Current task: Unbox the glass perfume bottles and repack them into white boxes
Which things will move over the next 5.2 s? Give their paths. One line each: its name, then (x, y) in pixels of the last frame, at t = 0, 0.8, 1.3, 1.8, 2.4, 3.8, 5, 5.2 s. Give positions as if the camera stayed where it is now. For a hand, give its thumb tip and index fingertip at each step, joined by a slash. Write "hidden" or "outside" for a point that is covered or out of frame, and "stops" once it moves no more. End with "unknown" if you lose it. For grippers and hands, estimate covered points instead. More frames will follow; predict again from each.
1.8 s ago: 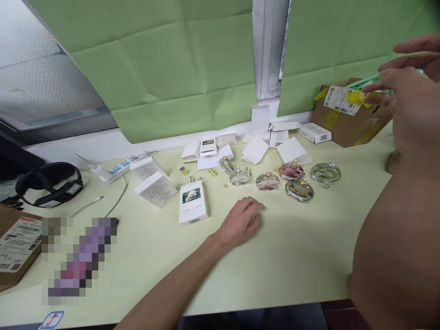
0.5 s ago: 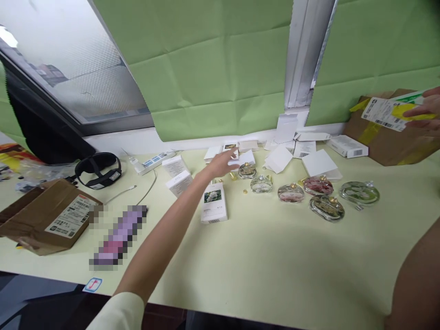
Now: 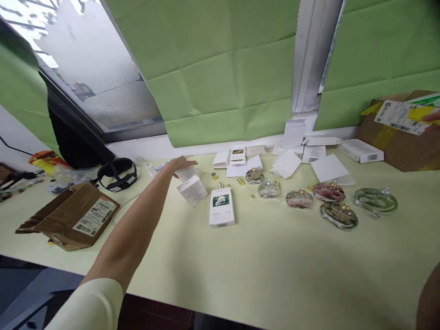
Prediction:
white perfume box with yellow flower picture: (209, 184) (273, 225) (278, 231) (281, 231) (285, 235) (285, 234) (300, 247) (299, 249)

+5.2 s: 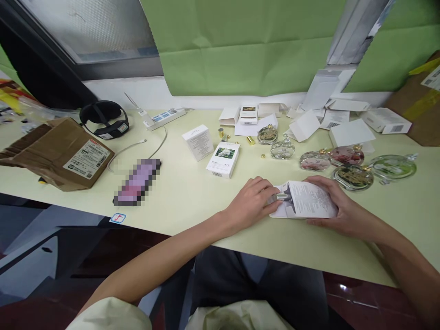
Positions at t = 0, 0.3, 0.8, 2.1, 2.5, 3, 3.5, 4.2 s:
left hand: (283, 202)/(280, 193) (286, 207)/(283, 202) (283, 214)/(284, 188) (280, 203)/(282, 201) (280, 212)/(276, 218) (275, 213)/(278, 194) (275, 213)/(280, 189) (275, 211)/(276, 186)
right hand: (309, 218)/(308, 180) (303, 218)/(303, 183) (301, 216)/(302, 180) (301, 220)/(300, 182) (300, 218)/(301, 181) (300, 217)/(300, 181) (300, 218)/(298, 181) (299, 216)/(296, 179)

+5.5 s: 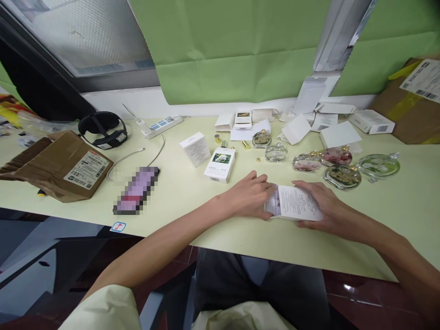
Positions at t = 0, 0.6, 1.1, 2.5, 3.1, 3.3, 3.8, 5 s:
white perfume box with yellow flower picture: (299, 204) (302, 204) (312, 207) (341, 225) (341, 225) (341, 225) (341, 225) (309, 195)
round glass perfume bottle with silver cap: hidden hidden hidden (265, 201) (262, 201) (260, 200) (236, 200) (187, 117)
white cardboard insert: (274, 202) (276, 202) (280, 203) (291, 195) (291, 194) (292, 194) (307, 126) (305, 108)
left hand: (274, 216)/(273, 196) (273, 217)/(278, 189) (263, 218)/(268, 191) (248, 205)/(249, 198) (267, 223)/(264, 185) (263, 219)/(264, 186) (239, 221)/(240, 186) (194, 125)/(187, 120)
right hand: (299, 222)/(292, 184) (304, 223)/(297, 185) (311, 223)/(307, 188) (290, 209)/(279, 174) (290, 209)/(279, 174) (291, 209)/(280, 174) (309, 127)/(322, 96) (308, 214)/(305, 176)

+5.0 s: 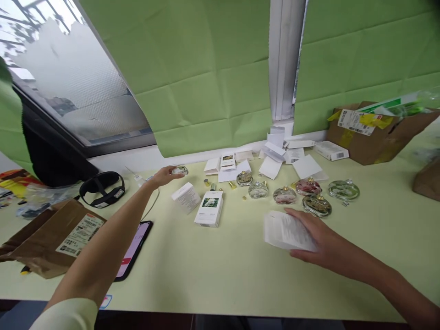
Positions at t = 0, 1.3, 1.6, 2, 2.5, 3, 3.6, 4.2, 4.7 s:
white perfume box with yellow flower picture: (290, 232) (271, 241) (273, 239) (266, 217) (254, 210) (261, 239) (256, 242) (260, 240) (254, 225)
round glass perfume bottle with silver cap: (180, 171) (192, 181) stops
white cardboard insert: (270, 168) (270, 168) (270, 168) (268, 171) (277, 152) (269, 190) (252, 195) (265, 180) (267, 181)
left hand: (187, 176)/(181, 171) (228, 209)/(226, 199) (266, 235)/(261, 226) (259, 220)/(257, 212) (251, 212)/(244, 193) (253, 216)/(253, 211) (246, 208)/(243, 195) (258, 226)/(252, 224) (254, 218)/(248, 210)
right hand: (296, 252)/(286, 212) (264, 209)/(270, 193) (271, 165)/(277, 161) (254, 164)/(268, 158) (282, 148)/(283, 148) (279, 184)/(260, 183) (266, 194)/(253, 186) (271, 188)/(268, 178) (270, 191)/(268, 173)

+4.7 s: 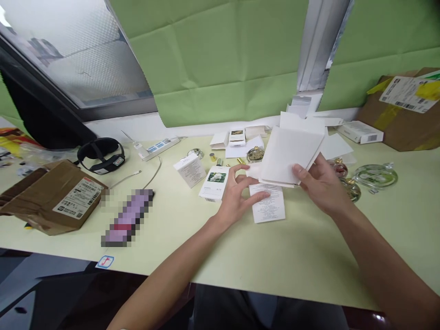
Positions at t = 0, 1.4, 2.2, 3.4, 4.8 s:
white cardboard insert: (290, 154) (284, 159) (281, 160) (273, 163) (271, 163)
left hand: (267, 195)/(261, 187) (263, 190)/(259, 174) (260, 188)/(259, 172) stops
right hand: (294, 166)/(292, 144) (286, 175)/(284, 164) (284, 175)/(283, 167) (287, 179)/(289, 158) (288, 179)/(290, 161)

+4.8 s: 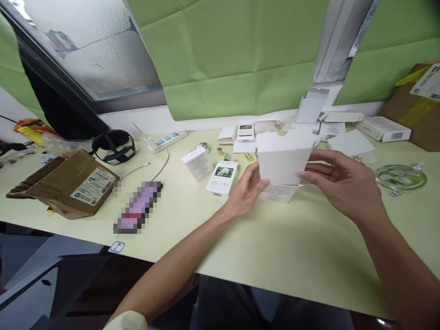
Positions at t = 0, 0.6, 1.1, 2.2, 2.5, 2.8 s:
white cardboard insert: (284, 158) (279, 158) (281, 157) (285, 168) (283, 169) (282, 170)
right hand: (301, 176)/(304, 156) (297, 176)/(302, 158) (296, 176)/(295, 165) (304, 169)/(299, 162) (300, 171)/(297, 166) (296, 175)/(297, 174)

